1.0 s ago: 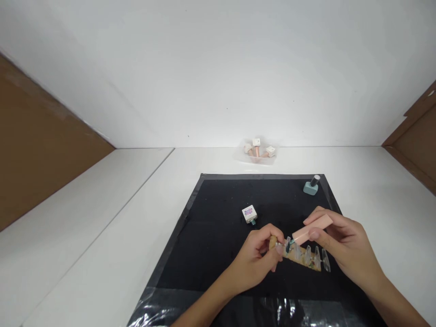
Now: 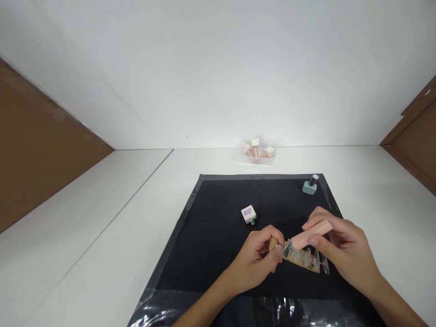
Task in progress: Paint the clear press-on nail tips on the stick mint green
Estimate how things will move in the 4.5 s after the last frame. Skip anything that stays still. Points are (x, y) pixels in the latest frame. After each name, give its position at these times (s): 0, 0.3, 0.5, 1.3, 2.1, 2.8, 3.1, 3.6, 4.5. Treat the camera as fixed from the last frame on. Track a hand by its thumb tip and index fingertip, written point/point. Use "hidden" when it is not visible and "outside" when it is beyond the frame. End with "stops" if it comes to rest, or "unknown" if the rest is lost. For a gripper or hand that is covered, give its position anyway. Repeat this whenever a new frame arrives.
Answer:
pink-handled nail polish brush: (309, 235) (314, 239) (311, 232) (303, 237) (309, 237) (314, 242) (318, 244) (314, 239) (313, 243)
left hand: (286, 246)/(279, 251) (289, 247)/(280, 255) (291, 250)/(282, 257) (282, 238)/(275, 242) (281, 244)/(276, 245) (282, 257)/(282, 260) (283, 257)/(282, 261) (281, 256)/(282, 262) (282, 261)/(284, 263)
right hand: (305, 234)/(304, 237) (310, 234)/(307, 237) (304, 230)/(307, 238) (305, 240)/(298, 240) (317, 242)/(305, 249) (305, 240)/(312, 256) (314, 243)/(313, 253) (304, 237)/(312, 252) (300, 247)/(315, 261)

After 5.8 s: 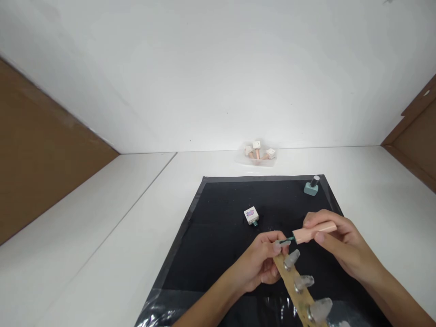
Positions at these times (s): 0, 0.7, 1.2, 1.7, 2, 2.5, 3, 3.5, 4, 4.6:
wooden stick with clear nail tips: (298, 290) (297, 292) (296, 292) (297, 291) (297, 291) (299, 292) (300, 295) (301, 294) (305, 300) (308, 301)
pink-handled nail polish brush: (311, 233) (313, 246) (320, 246) (318, 248) (313, 249) (314, 247) (320, 247) (311, 242) (310, 247) (314, 253)
left hand: (286, 246)/(282, 254) (287, 247)/(282, 255) (288, 249)/(282, 255) (288, 249)/(282, 255) (288, 248)/(282, 255) (290, 248)/(284, 256) (293, 251)/(285, 257) (296, 248)/(286, 255) (300, 257)/(291, 261) (307, 263)/(294, 269)
right hand: (315, 232)/(305, 231) (312, 248)/(306, 255) (321, 248)/(322, 262) (323, 250)/(327, 266) (316, 251)/(318, 265) (314, 249)/(319, 264) (318, 247)/(323, 263) (308, 229)/(306, 243) (302, 232)/(310, 247) (302, 235)/(318, 253)

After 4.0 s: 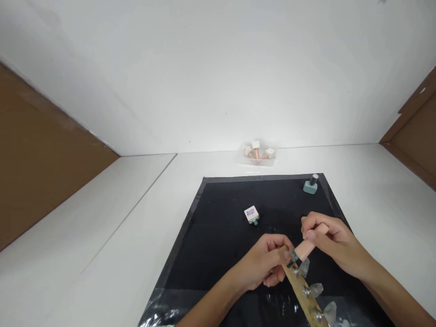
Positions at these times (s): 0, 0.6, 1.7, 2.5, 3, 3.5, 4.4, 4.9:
wooden stick with clear nail tips: (305, 295) (307, 297) (312, 290) (316, 280) (300, 288) (299, 289) (304, 293) (304, 292)
pink-handled nail polish brush: (309, 243) (313, 249) (318, 247) (324, 246) (327, 231) (320, 242) (320, 245) (318, 244)
left hand: (299, 254)/(291, 258) (306, 259)/(294, 266) (304, 264)/(296, 264) (307, 273)/(297, 263) (284, 243)/(285, 254) (288, 246)/(286, 253) (293, 249)/(290, 258) (293, 249)/(290, 256)
right hand: (301, 230)/(309, 244) (301, 232)/(317, 250) (304, 225)/(325, 254) (308, 218)/(339, 258) (319, 229)/(319, 233) (311, 236)/(306, 244) (313, 233)/(316, 253) (310, 235)/(309, 250)

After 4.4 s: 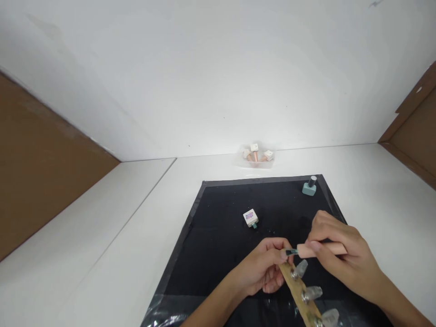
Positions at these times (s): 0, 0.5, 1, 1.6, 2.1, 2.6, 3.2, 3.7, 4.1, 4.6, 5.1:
wooden stick with clear nail tips: (302, 300) (302, 299) (303, 302) (306, 301) (306, 301) (305, 300) (303, 301) (312, 270) (311, 265) stops
pink-handled nail polish brush: (317, 250) (315, 250) (317, 249) (320, 251) (320, 251) (320, 255) (317, 256) (336, 226) (331, 221) (328, 224) (322, 228)
left hand: (291, 254)/(289, 263) (291, 254)/(289, 261) (291, 256)/(289, 264) (294, 261)/(290, 266) (294, 265)/(290, 269) (290, 260)/(287, 266) (289, 259)/(285, 266) (293, 253)/(290, 251) (292, 265)/(284, 252) (251, 225)/(251, 218) (249, 232)/(259, 213)
right hand: (310, 237)/(313, 258) (306, 240)/(306, 255) (310, 235)/(316, 259) (311, 238)/(317, 258) (310, 235)/(322, 258) (311, 240)/(323, 263) (311, 245)/(316, 263) (329, 212)/(333, 231) (324, 208)/(328, 222) (320, 207)/(322, 221) (313, 212)/(315, 226)

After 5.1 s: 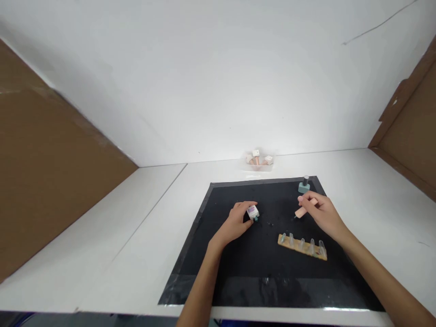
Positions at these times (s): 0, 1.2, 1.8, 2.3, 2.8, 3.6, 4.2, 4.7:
pink-handled nail polish brush: (305, 209) (289, 212) (284, 216) (284, 217) (288, 213) (288, 214) (301, 201) (305, 200)
left hand: (249, 220)/(258, 205) (261, 217)/(251, 213) (259, 216)/(250, 215) (258, 215)/(249, 214) (255, 214)/(249, 216) (259, 220)/(250, 219) (263, 220)/(257, 215) (251, 209)/(255, 203)
right hand: (297, 196)/(300, 208) (288, 214)/(283, 212) (285, 217)/(278, 217) (284, 218)/(279, 218) (286, 213)/(282, 212) (286, 207)/(286, 218) (301, 196)/(299, 202) (307, 192)/(302, 200)

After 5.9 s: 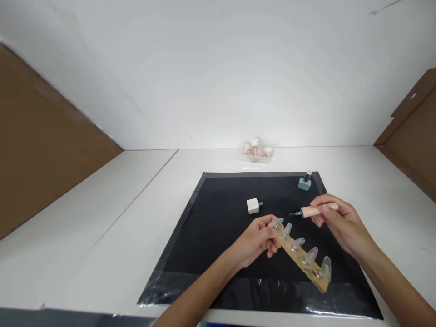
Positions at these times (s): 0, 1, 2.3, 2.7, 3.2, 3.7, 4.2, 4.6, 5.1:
wooden stick with clear nail tips: (299, 254) (296, 263) (296, 267) (296, 274) (297, 267) (296, 261) (297, 271) (298, 274) (301, 273)
pink-handled nail polish brush: (316, 210) (304, 217) (308, 219) (309, 220) (304, 220) (300, 218) (304, 222) (306, 224) (311, 223)
left hand: (285, 231)/(279, 229) (281, 230)/(278, 232) (282, 228)/(280, 233) (285, 233)/(280, 236) (284, 231)/(279, 232) (284, 227)/(279, 230) (285, 232)/(281, 237) (288, 239)/(282, 240) (289, 239)/(283, 242)
right hand: (320, 204)/(310, 208) (300, 211)/(297, 215) (305, 217)/(301, 220) (305, 215)/(302, 223) (301, 218)/(296, 221) (298, 215)/(294, 219) (301, 216)/(298, 224) (304, 218)/(301, 226) (306, 217)/(306, 229)

